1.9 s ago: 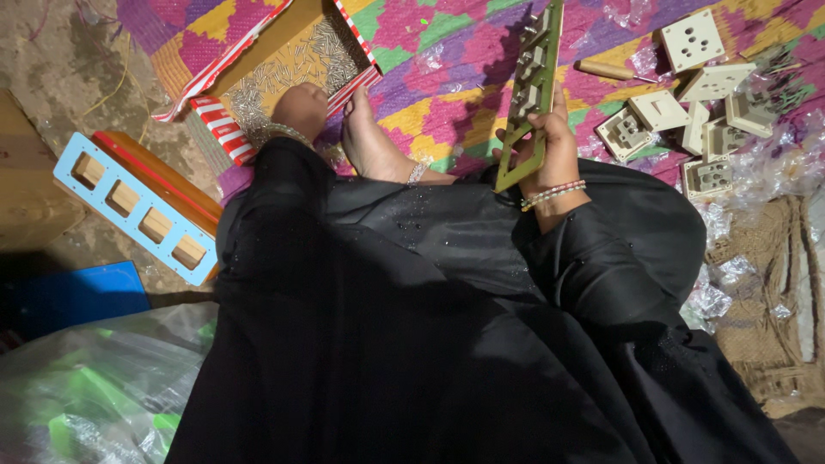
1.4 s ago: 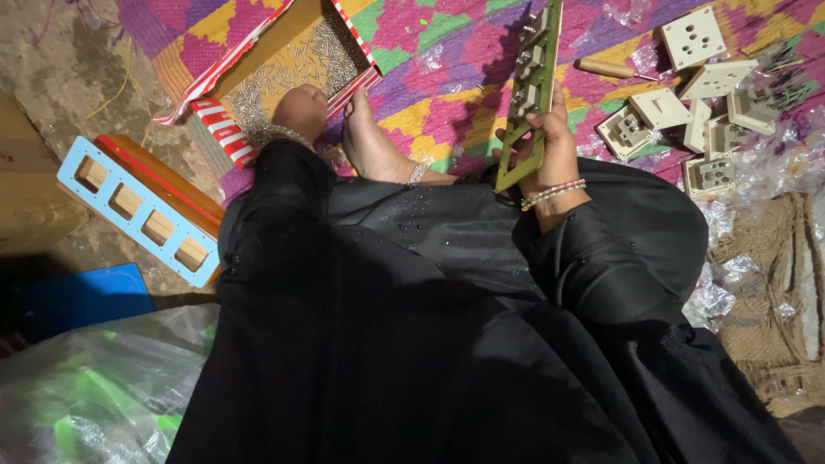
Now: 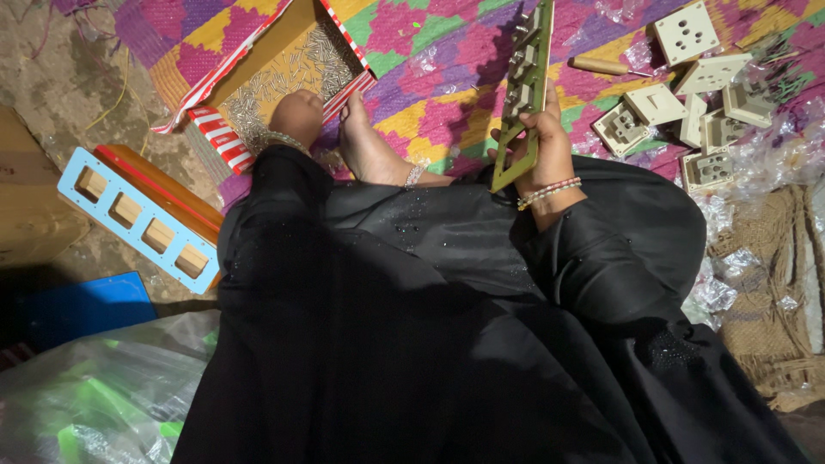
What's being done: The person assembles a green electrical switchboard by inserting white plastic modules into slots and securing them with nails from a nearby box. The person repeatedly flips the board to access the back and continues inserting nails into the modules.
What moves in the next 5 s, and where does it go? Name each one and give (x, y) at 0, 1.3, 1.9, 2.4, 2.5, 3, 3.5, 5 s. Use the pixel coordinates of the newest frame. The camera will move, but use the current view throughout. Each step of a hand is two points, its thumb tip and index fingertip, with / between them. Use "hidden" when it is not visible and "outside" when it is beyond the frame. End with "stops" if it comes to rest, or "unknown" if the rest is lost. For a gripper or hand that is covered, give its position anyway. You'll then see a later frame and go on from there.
left hand: (317, 95)/(317, 101) (317, 96)/(318, 100) (318, 95)/(317, 101) (317, 98)/(318, 101) (317, 96)/(317, 100) (317, 95)/(317, 100) (317, 96)/(317, 101) (280, 93)/(272, 81)

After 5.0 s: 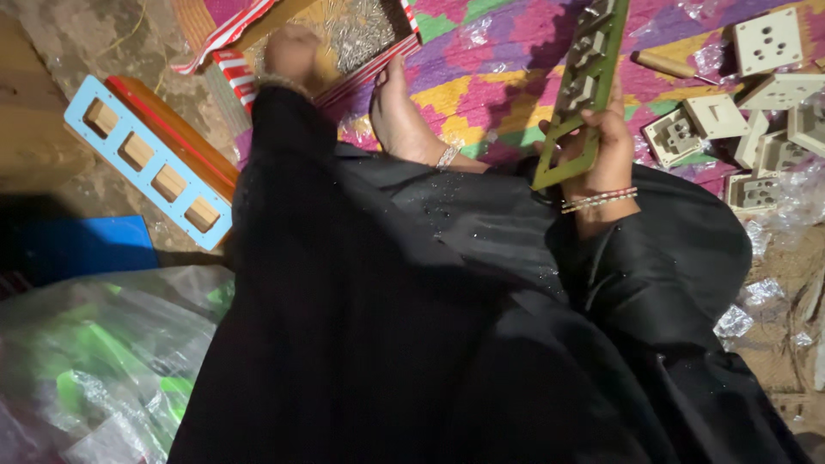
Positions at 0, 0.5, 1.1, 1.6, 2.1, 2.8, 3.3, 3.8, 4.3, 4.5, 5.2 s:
green switchboard plate with white modules: (586, 80) (584, 74) (584, 79) (583, 86) (597, 88) (599, 98) (607, 97) (624, 93) (638, 78) (634, 79) (640, 85)
wooden two-compartment nail tray: hidden hidden hidden hidden hidden hidden hidden outside outside outside (483, 41)
left hand: (315, 46)/(308, 32) (364, 34)/(348, 12) (358, 52)/(347, 59) (370, 43)/(372, 40) (392, 55)/(391, 48) (431, 68)/(429, 96) (411, 70)/(417, 75) (445, 15)/outside outside outside (487, 126)/(485, 121)
right hand: (590, 116)/(606, 64) (585, 115)/(602, 63) (585, 119)/(603, 67) (578, 123)/(597, 72) (599, 116)/(612, 64) (615, 106)/(611, 67) (634, 101)/(591, 84) (659, 106)/(611, 82) (669, 102)/(625, 69) (664, 101)/(619, 71) (666, 107)/(620, 79)

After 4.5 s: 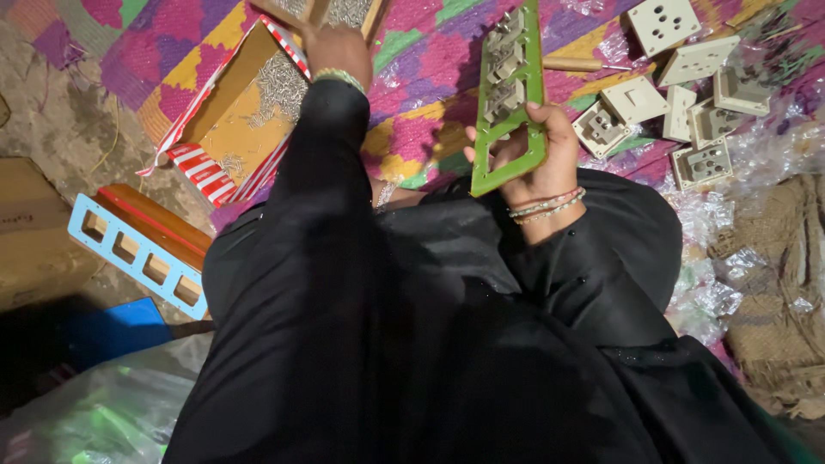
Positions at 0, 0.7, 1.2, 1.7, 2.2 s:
green switchboard plate with white modules: (508, 93) (518, 96) (513, 105) (496, 112) (471, 117)
wooden two-compartment nail tray: (335, 10) (399, 88) (415, 120) stops
left hand: (355, 44)/(350, 45) (427, 156)/(425, 152) (438, 189)/(433, 188) (402, 101)/(408, 95) (401, 115)/(398, 106)
right hand: (534, 105)/(498, 88) (541, 109)/(505, 93) (540, 116)/(501, 104) (526, 126)/(503, 88) (507, 147)/(487, 73)

